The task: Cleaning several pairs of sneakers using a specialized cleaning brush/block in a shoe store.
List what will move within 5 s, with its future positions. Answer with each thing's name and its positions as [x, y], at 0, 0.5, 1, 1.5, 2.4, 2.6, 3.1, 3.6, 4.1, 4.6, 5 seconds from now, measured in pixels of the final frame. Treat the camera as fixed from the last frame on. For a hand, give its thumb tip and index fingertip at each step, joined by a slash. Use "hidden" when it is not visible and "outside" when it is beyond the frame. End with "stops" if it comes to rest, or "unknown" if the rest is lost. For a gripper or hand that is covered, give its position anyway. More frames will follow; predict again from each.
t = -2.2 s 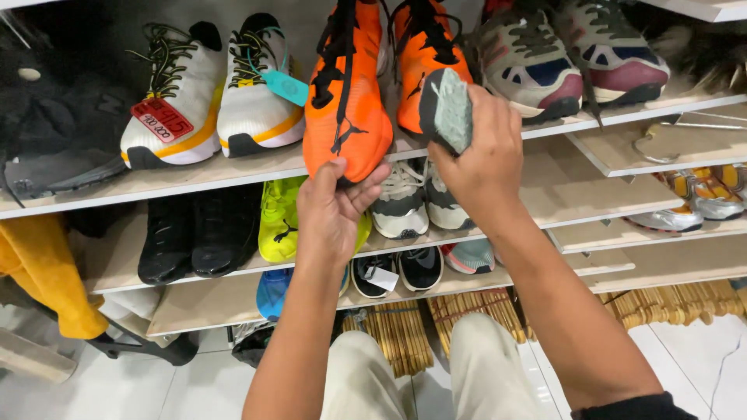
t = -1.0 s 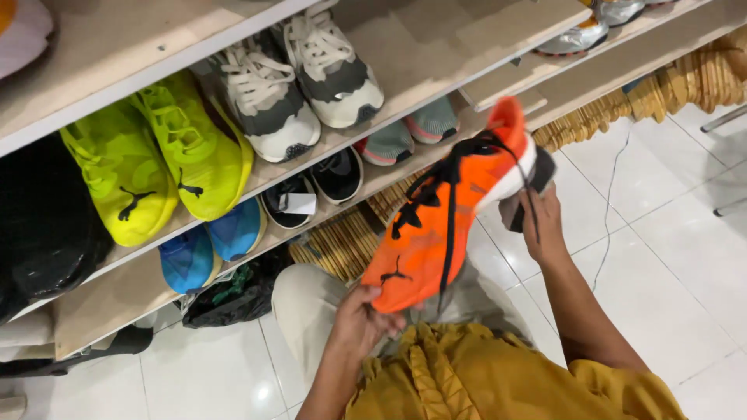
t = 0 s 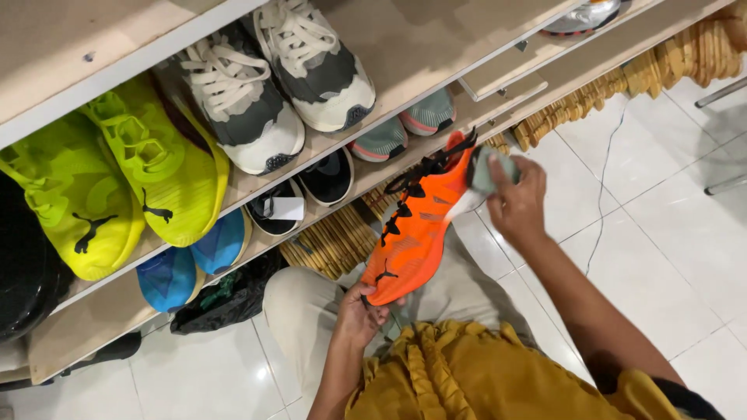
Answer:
orange Puma sneaker with black laces: [420, 222] [421, 216] [428, 213] [405, 212] [425, 239] [422, 244] [445, 219] [439, 231] [426, 232] [436, 235] [426, 239]
gray-green and black cleaning block: [493, 170] [434, 237] [394, 301] [523, 196] [463, 170] [451, 193] [412, 227] [497, 182] [465, 198] [482, 158] [465, 168]
left hand: [372, 287]/[389, 275] [371, 291]/[385, 280] [371, 285]/[386, 277] [380, 290]/[362, 255] [384, 311]/[372, 275] [383, 309]/[372, 277] [384, 307]/[375, 271] [382, 304]/[371, 269] [386, 301]/[372, 263] [385, 307]/[376, 271] [381, 307]/[369, 271]
right hand: [477, 206]/[467, 176] [443, 234]/[440, 227] [412, 280]/[396, 272] [521, 215]/[518, 187] [456, 197]/[451, 178] [456, 222]/[445, 196] [436, 238]/[420, 217] [507, 191]/[502, 175] [471, 222]/[456, 198] [487, 181]/[477, 154] [476, 194]/[464, 166]

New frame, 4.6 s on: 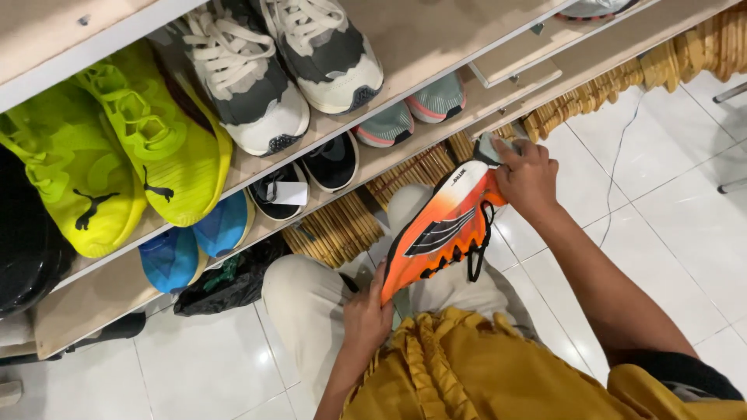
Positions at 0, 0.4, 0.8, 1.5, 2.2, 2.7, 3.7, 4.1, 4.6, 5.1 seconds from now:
orange Puma sneaker with black laces: [441, 228] [431, 231] [440, 217] [417, 237] [429, 234] [430, 239] [396, 241] [397, 243] [402, 244] [403, 245]
gray-green and black cleaning block: [493, 150] [475, 161] [419, 246] [464, 158] [500, 190] [470, 183] [417, 278] [410, 260] [407, 172] [423, 230]
left hand: [387, 299]/[380, 261] [383, 298]/[372, 261] [385, 297]/[374, 258] [375, 309]/[364, 268] [412, 294]/[367, 246] [429, 290]/[397, 230] [376, 260]/[395, 247] [373, 261]/[390, 251] stops
right hand: [497, 175]/[487, 146] [484, 187]/[474, 158] [444, 250]/[427, 229] [473, 166]/[465, 153] [500, 200]/[492, 183] [486, 192]/[477, 184] [430, 294]/[406, 282] [428, 261]/[399, 252] [424, 195]/[403, 168] [444, 245]/[426, 211]

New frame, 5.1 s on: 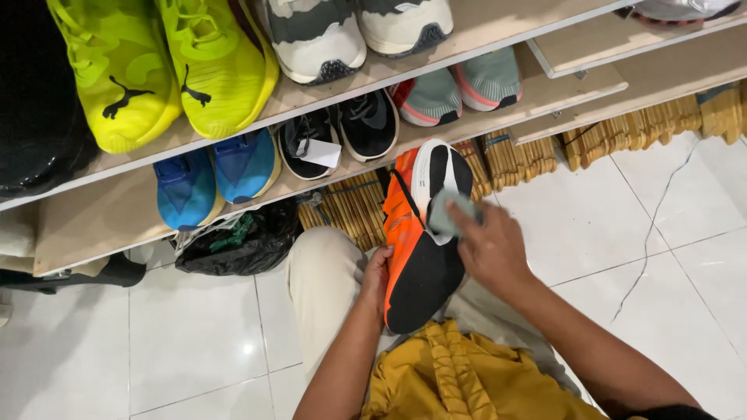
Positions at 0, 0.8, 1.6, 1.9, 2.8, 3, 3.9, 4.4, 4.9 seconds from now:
orange Puma sneaker with black laces: [423, 236] [421, 240] [431, 255] [420, 241] outside outside outside outside outside
gray-green and black cleaning block: [452, 213] [451, 227] [476, 216] [478, 218] outside outside outside outside outside
left hand: [391, 249]/[407, 244] [390, 246]/[407, 243] [409, 250]/[421, 239] [397, 266]/[396, 239] outside outside outside outside outside
right hand: [470, 233]/[460, 194] [465, 256]/[462, 208] [474, 239]/[484, 200] [468, 244]/[485, 202] outside outside outside outside outside

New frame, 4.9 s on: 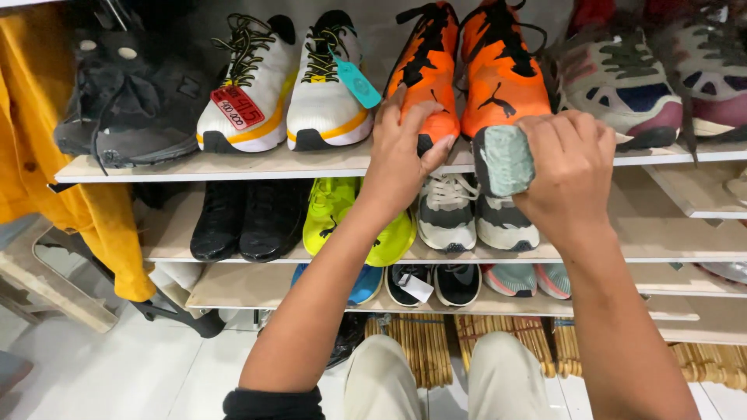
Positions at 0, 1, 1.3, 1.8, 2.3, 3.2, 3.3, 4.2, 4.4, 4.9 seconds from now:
orange Puma sneaker with black laces: [425, 76] [417, 89] [417, 89] [417, 89] hidden hidden hidden hidden hidden hidden
gray-green and black cleaning block: [504, 161] [479, 280] [473, 285] [564, 324] [634, 391] [576, 339] [557, 345] [568, 313] [556, 312] [546, 334]
white sneaker with yellow stripe and teal tag: [330, 87] [321, 79] [318, 86] [325, 224] [522, 358] [498, 349] [496, 349] [501, 351] [493, 355] [498, 352]
left hand: [452, 142]/[437, 106] [286, 102]/[310, 119] [292, 125]/[309, 130] [259, 369]/[287, 325] [424, 373]/[439, 388] [419, 367]/[432, 381] [418, 367]/[431, 382] [417, 370]/[426, 382] [420, 375]/[429, 384] [422, 374]/[433, 384]
right hand: [520, 164]/[523, 128] [460, 281]/[476, 253] [455, 291]/[467, 259] [542, 326]/[544, 304] [630, 391]/[620, 367] [565, 361]/[559, 332] [550, 363]/[540, 337] [581, 330]/[576, 306] [566, 338]/[568, 308] [550, 358]/[553, 326]

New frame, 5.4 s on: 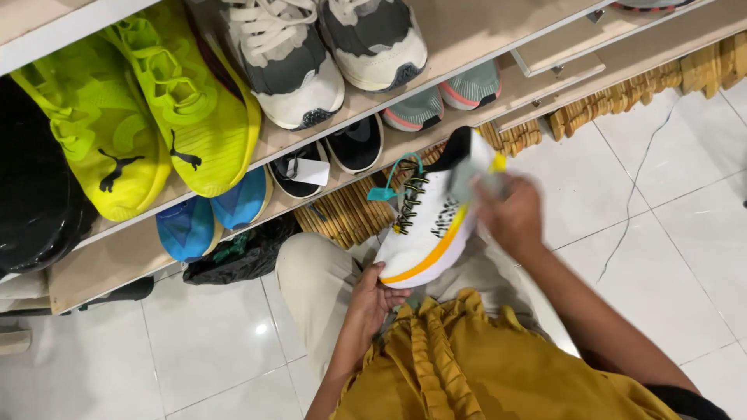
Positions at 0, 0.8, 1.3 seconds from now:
gray-green and black cleaning block: [476, 184] [492, 191] [439, 228]
white sneaker with yellow stripe and teal tag: [434, 212] [441, 217] [465, 207]
left hand: [379, 263]/[395, 268] [393, 275]/[400, 241] [396, 280]/[404, 249]
right hand: [472, 206]/[467, 188] [500, 224]/[504, 195] [463, 233]/[450, 211]

